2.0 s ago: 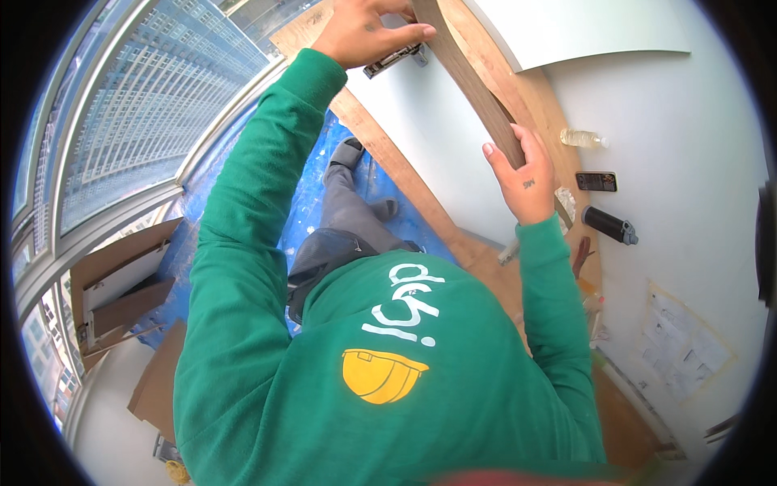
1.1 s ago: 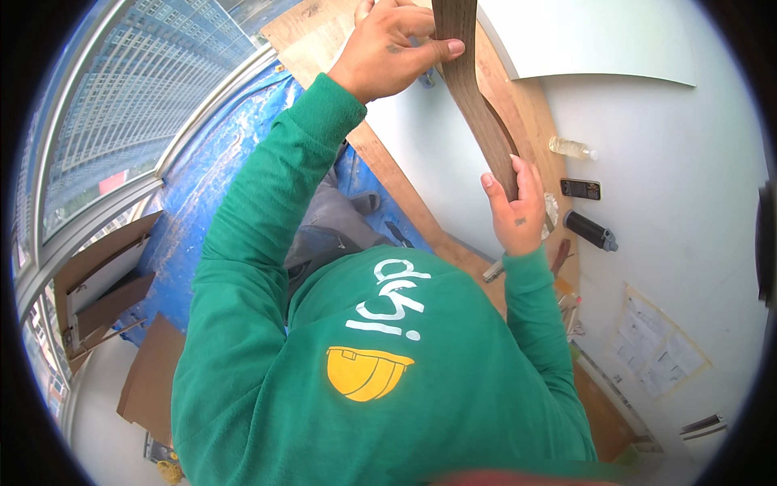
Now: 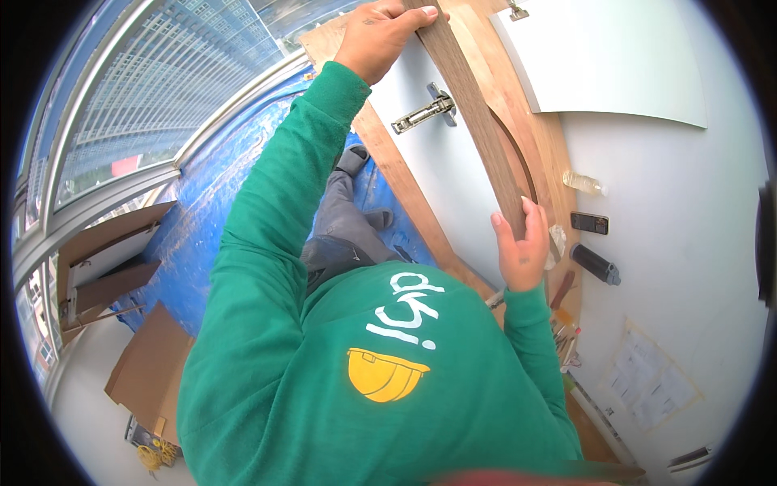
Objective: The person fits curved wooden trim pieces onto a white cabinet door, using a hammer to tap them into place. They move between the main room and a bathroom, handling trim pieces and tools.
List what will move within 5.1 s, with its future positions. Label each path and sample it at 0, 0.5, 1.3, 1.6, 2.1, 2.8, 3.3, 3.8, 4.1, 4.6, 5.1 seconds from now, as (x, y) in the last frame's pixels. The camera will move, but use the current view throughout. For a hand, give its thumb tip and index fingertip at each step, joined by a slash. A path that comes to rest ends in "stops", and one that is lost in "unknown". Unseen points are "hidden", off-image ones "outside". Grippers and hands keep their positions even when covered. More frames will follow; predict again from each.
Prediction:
white cabinet door with hinges and metal edge profile: (443, 168) (443, 168) (443, 168) (443, 168) (443, 168) (443, 168) (480, 272) (478, 269) (479, 267) (482, 271) (485, 278)
wood-grain trim strip: (465, 91) (460, 78) (451, 90) (458, 114) (476, 165) (491, 223) (502, 239) (507, 249) (511, 251) (510, 251) (516, 264)
left hand: (431, 9)/(440, 18) (418, 6)/(435, 13) (478, 121)/(488, 73) (458, 84)/(466, 42) (483, 150)/(506, 119) (475, 154)/(493, 126) (505, 294)/(504, 272) (507, 296)/(501, 283) (507, 296)/(501, 282) (493, 297)/(510, 280) (503, 302)/(515, 309)
right hand: (496, 216)/(519, 199) (498, 214)/(521, 197) (474, 224)/(491, 186) (475, 222)/(493, 181) (463, 214)/(490, 177) (513, 292)/(540, 273) (502, 312)/(506, 297) stops

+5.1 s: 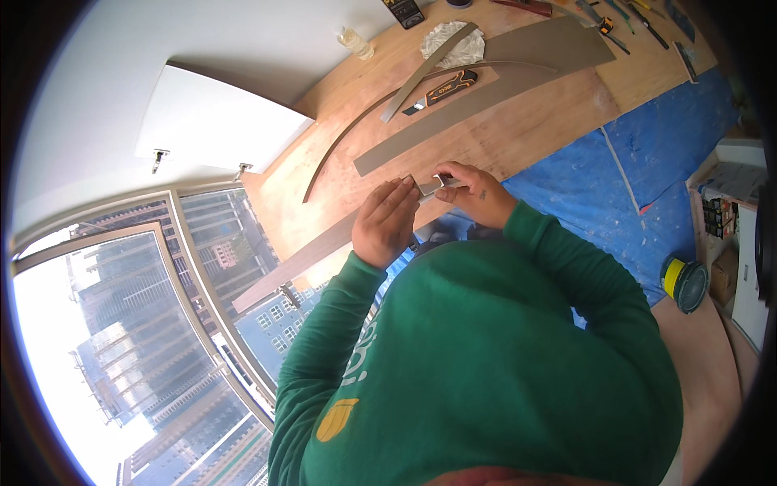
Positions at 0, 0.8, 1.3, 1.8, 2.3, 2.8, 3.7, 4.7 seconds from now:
white cabinet door with hinges and metal edge profile: (427, 192) (382, 220) (361, 227) (420, 197) (417, 207) (395, 226) (399, 230) (325, 257)
wood-grain trim strip: (325, 244) (354, 230) (329, 244) (317, 253) (327, 244) (324, 229) (325, 240) (311, 248)
claw hammer: (613, 9) (613, 9) (613, 9) (613, 9) (613, 9) (613, 9) outside (513, 274)
left hand: (412, 205)/(416, 192) (339, 230)/(322, 203) (296, 254)/(277, 234) (399, 207)/(378, 199) (413, 220)/(377, 198) (413, 235)/(359, 201) (420, 232)/(365, 200) (401, 203)/(402, 190)
right hand: (436, 192)/(435, 178) (437, 187)/(438, 189) (433, 190)/(434, 189) (495, 182)/(501, 181) (614, 121)/(616, 117) (613, 16)/(615, 13) (623, 2)/(633, 7) (531, 267)/(530, 269)

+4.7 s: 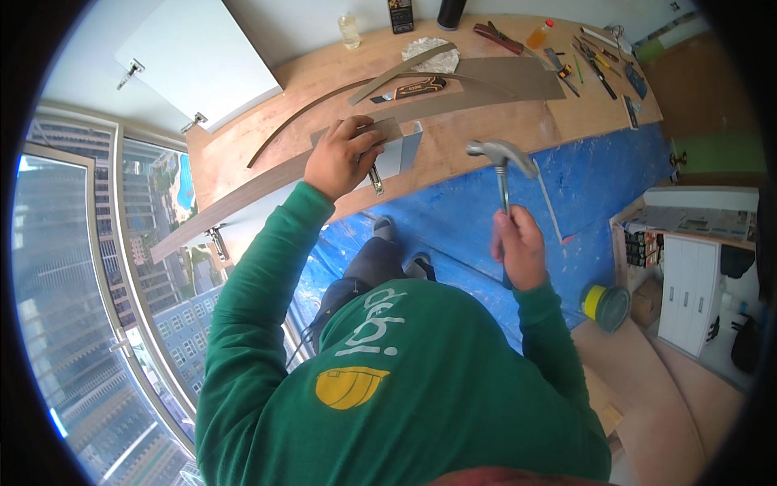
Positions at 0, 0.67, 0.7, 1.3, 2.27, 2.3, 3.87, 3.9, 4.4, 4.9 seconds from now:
white cabinet door with hinges and metal edge profile: (270, 213) (404, 150) (403, 152) (409, 142) (407, 144) (406, 144) (353, 191) (352, 192) (391, 157) (410, 144)
wood-grain trim strip: (273, 180) (400, 143) (400, 145) (401, 138) (399, 141) (398, 140) (392, 130) (391, 130) (394, 134) (403, 138)
claw hammer: (503, 194) (426, 170) (421, 170) (414, 155) (420, 164) (419, 164) (461, 203) (460, 203) (455, 190) (424, 147)
left hand: (378, 151)/(384, 137) (375, 172)/(404, 159) (376, 173)/(405, 160) (376, 167)/(407, 153) (370, 167)/(401, 155) (370, 167)/(401, 155) (375, 151)/(395, 141) (374, 151)/(394, 141) (381, 157)/(389, 142) (391, 160)/(399, 145)
right hand: (502, 215)/(497, 222) (438, 212)/(446, 174) (437, 211)/(445, 173) (432, 207)/(442, 165) (429, 211)/(439, 170) (428, 212)/(437, 171) (454, 225)/(469, 202) (453, 224)/(468, 202) (449, 216)/(461, 188) (430, 196)/(436, 148)

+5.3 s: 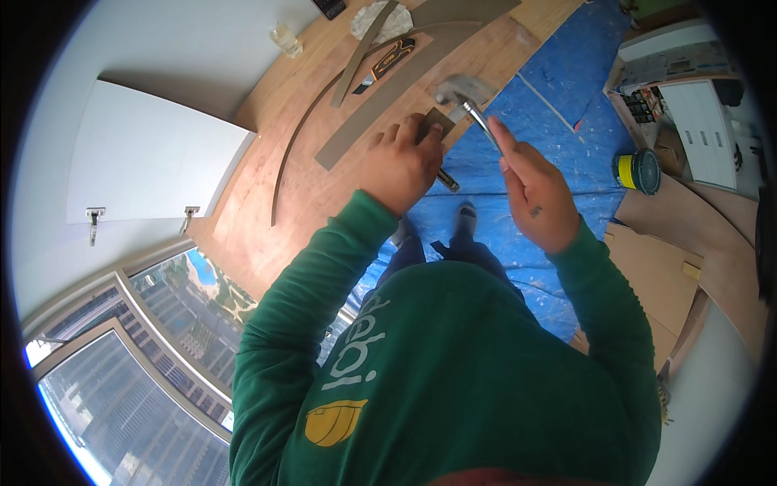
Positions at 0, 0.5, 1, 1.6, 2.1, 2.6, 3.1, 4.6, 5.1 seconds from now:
white cabinet door with hinges and metal edge profile: (448, 122) (448, 120) (446, 120) (366, 205) (340, 209) (231, 165) (216, 137) (227, 151) (237, 136)
wood-grain trim strip: (437, 120) (436, 118) (436, 120) (340, 225) (307, 202) (191, 147) (169, 133) stops
claw hammer: (484, 125) (488, 122) (486, 127) (545, 137) (508, 107) (456, 126) (429, 126) (419, 150) (419, 150)
left hand: (436, 149)/(439, 130) (436, 149)/(436, 130) (435, 151)/(437, 129) (335, 250)/(321, 216) (301, 235)/(297, 207) (195, 191)/(189, 168) (169, 178)/(160, 157) (187, 162)/(170, 144) (234, 165)/(210, 153)
right hand: (507, 167)/(494, 115) (509, 167)/(497, 116) (509, 164)/(498, 119) (549, 162)/(548, 138) (516, 130)/(510, 108) (467, 148)/(464, 130) (438, 143)/(438, 132) (470, 158)/(474, 142) (535, 196)/(540, 192)

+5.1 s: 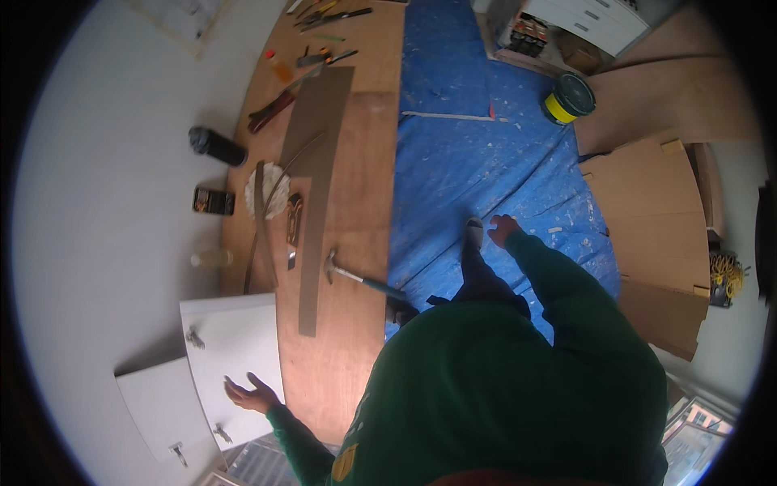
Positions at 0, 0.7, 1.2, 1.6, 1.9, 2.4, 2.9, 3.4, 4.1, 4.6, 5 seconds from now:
left hand: (246, 375)/(224, 376) (394, 215)/(397, 213) (404, 64)/(401, 66) outside outside outside outside outside outside outside outside
right hand: (488, 232)/(491, 223) (547, 174)/(548, 176) (568, 128)/(571, 133) (535, 75)/(540, 83) outside outside outside outside outside outside outside

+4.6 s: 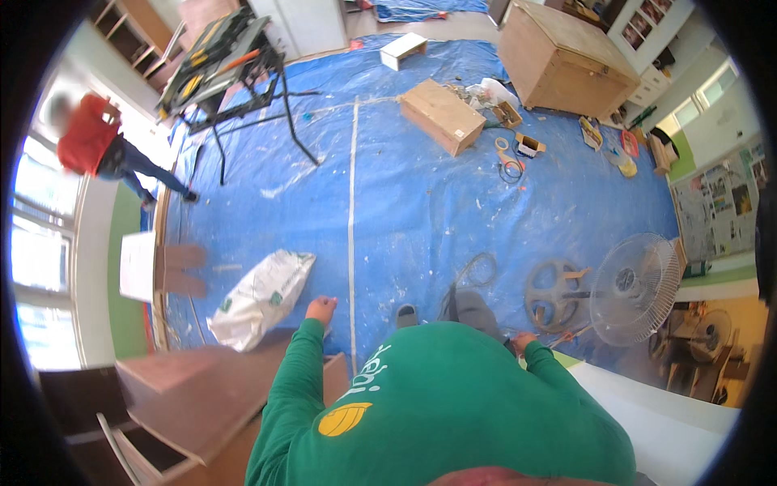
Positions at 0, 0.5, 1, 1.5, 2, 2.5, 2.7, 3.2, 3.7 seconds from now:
left hand: (333, 299)/(329, 306) (303, 227)/(300, 230) (327, 86)/(326, 86) (364, 43)/(364, 44) (396, 33)/(397, 34) (393, 26)/(395, 24) (382, 24)/(383, 24) (371, 28)/(370, 29) (415, 52)/(416, 55)
right hand: (510, 343)/(512, 342) (476, 188)/(482, 193) (432, 162)/(438, 171) (444, 89)/(444, 97) (339, 93)/(332, 101) (335, 85)/(333, 92) (325, 110)/(324, 118) (332, 106)/(330, 114) (330, 119)/(330, 124)

